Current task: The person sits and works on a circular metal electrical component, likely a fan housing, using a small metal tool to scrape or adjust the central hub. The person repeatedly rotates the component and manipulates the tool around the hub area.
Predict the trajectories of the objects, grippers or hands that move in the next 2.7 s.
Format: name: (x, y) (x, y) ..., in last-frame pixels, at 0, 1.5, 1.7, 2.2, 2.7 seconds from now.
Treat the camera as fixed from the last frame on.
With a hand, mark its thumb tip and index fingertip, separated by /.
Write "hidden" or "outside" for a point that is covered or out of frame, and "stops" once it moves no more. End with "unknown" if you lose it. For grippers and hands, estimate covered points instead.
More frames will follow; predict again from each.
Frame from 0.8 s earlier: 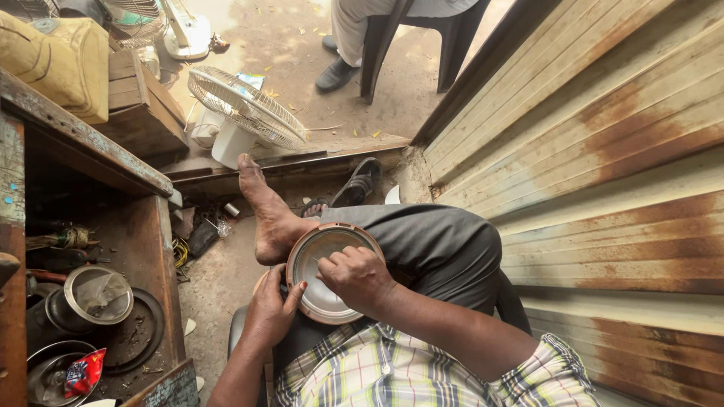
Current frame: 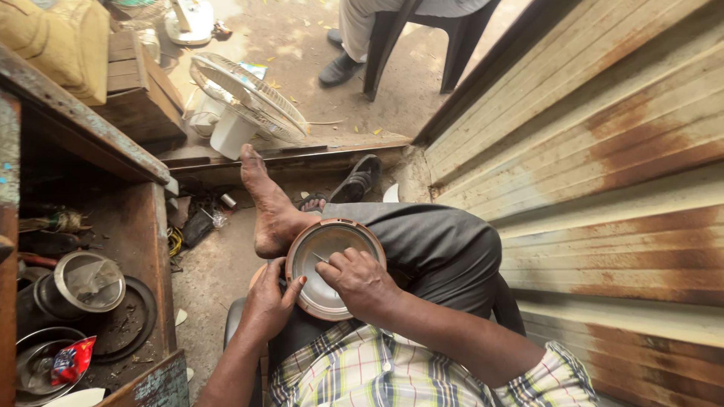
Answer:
right hand: (333, 283)/(319, 268) (323, 273)/(328, 262) (329, 278)/(320, 247) (324, 277)/(326, 257) (338, 266)/(330, 255)

